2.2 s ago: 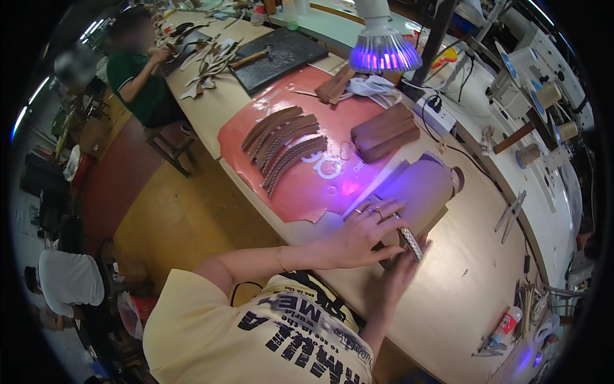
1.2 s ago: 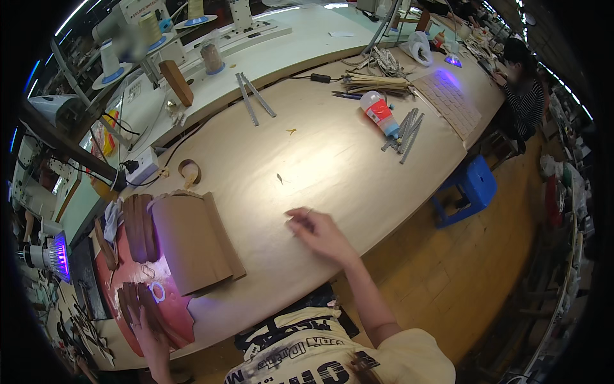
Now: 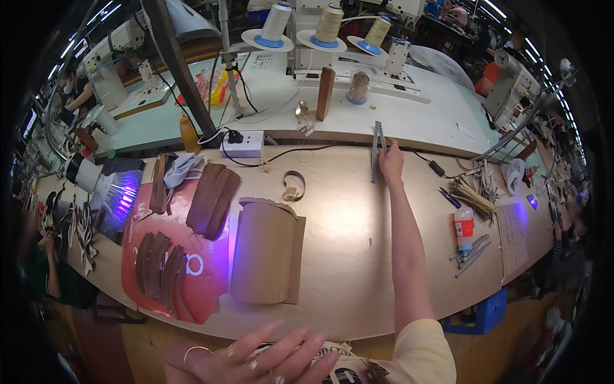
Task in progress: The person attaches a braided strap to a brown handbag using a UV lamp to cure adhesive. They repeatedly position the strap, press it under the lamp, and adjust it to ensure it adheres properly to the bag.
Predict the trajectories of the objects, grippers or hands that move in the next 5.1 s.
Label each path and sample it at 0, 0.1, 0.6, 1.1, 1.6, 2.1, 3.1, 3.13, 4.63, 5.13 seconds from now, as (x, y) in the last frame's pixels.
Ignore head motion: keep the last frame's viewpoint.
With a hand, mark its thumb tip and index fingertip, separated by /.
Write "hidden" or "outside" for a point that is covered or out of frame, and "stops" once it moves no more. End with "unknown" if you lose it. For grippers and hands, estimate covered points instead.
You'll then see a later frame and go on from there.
silver braided strip: (383, 140) (393, 140) (289, 255) (250, 261) (194, 248) (233, 242) (298, 259) (298, 259) (306, 247) (276, 243)
left hand: (301, 362)/(319, 353) (284, 330)/(296, 320) (243, 260)/(239, 232) (237, 243)/(224, 215) (178, 230)/(174, 214) (229, 220)/(226, 206) (226, 172)/(226, 167) (226, 174)/(226, 169) (242, 230)/(238, 220) (251, 242)/(252, 237)
right hand: (382, 149)/(391, 140) (391, 149)/(399, 142) (314, 256)/(298, 252) (283, 262)/(272, 257) (212, 247)/(206, 242) (259, 241)/(262, 240) (313, 253)/(315, 257) (314, 254)/(316, 259) (325, 242)/(325, 246) (301, 241)/(304, 247)

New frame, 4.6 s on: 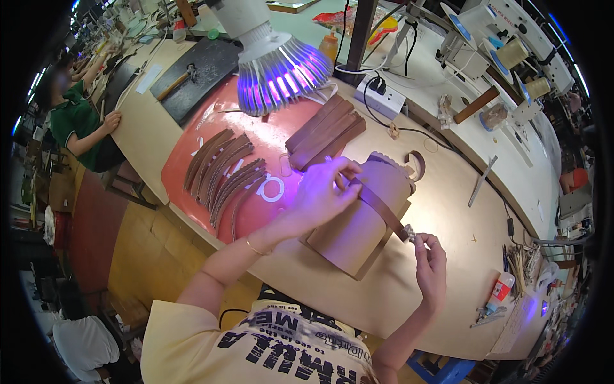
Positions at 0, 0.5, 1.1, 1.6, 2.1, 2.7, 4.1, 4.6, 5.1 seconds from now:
silver braided strip: (413, 236) (408, 226) (367, 202) (366, 198) (367, 197) (365, 196) (370, 199) (372, 202) (379, 210)
brown leather strip: (380, 206) (374, 205) (369, 192) (367, 190) (369, 191) (368, 190) (372, 197) (375, 198) (380, 206)
left hand: (358, 183)/(358, 171) (354, 198)/(353, 193) (355, 195)/(353, 180) (352, 196)/(349, 172) (351, 197)/(348, 172) (343, 189)/(342, 169) (358, 188)/(359, 192) (356, 206)/(365, 189) (343, 213)/(363, 191)
right hand: (420, 238)/(415, 240) (414, 228)/(408, 234) (370, 202)/(369, 207) (371, 198)/(370, 205) (372, 199)/(370, 205) (370, 197)/(369, 205) (378, 200)/(396, 191) (377, 202)/(395, 190) (391, 220)/(397, 232)

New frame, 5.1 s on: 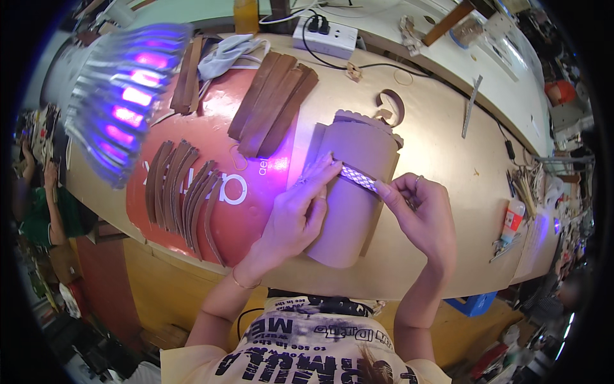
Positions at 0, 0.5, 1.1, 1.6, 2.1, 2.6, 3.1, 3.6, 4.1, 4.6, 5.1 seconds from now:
silver braided strip: (362, 180) (355, 180) (349, 181) (345, 193) (349, 192) (351, 192) (347, 194) (345, 194) stops
brown leather strip: (363, 174) (357, 174) (351, 175) (346, 186) (351, 186) (352, 186) (349, 187) (347, 188) stops
left hand: (320, 194)/(336, 163) (317, 190)/(333, 165) (308, 191)/(323, 165) (315, 226)/(331, 192) (340, 238)/(350, 202) (343, 238)/(349, 202) (339, 239)/(348, 202) (348, 244)/(363, 204) (347, 240)/(358, 201) (345, 241)/(357, 202) (343, 240)/(363, 201)
right hand: (380, 189)/(391, 198) (374, 186)/(380, 200) (366, 187)/(375, 208) (359, 199)/(364, 212) (370, 199)/(379, 209) (374, 203)/(382, 210) (368, 205)/(373, 212) (367, 205)/(370, 217) (370, 205)/(364, 212) (366, 205)/(361, 212) (364, 199)/(365, 214)

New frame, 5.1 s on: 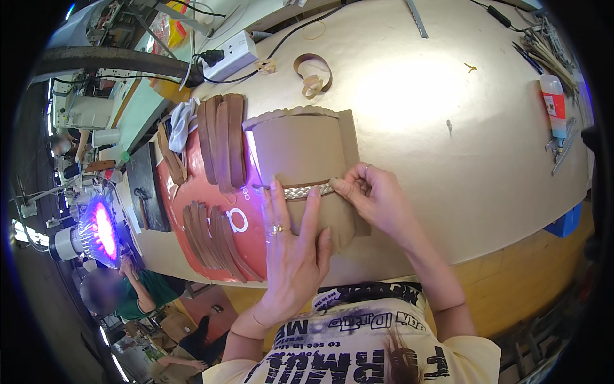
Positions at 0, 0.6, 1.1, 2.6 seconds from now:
silver braided strip: (303, 192) (308, 183) (284, 206) (301, 207)
brown leather strip: (303, 185) (306, 176) (285, 200) (301, 200)
left hand: (322, 232)/(314, 189) (325, 226)/(313, 183) (322, 251)/(313, 219) (338, 257)/(319, 217)
right hand: (332, 180)/(350, 191) (351, 180)/(349, 185) (324, 208)/(328, 213) (327, 208)/(334, 209)

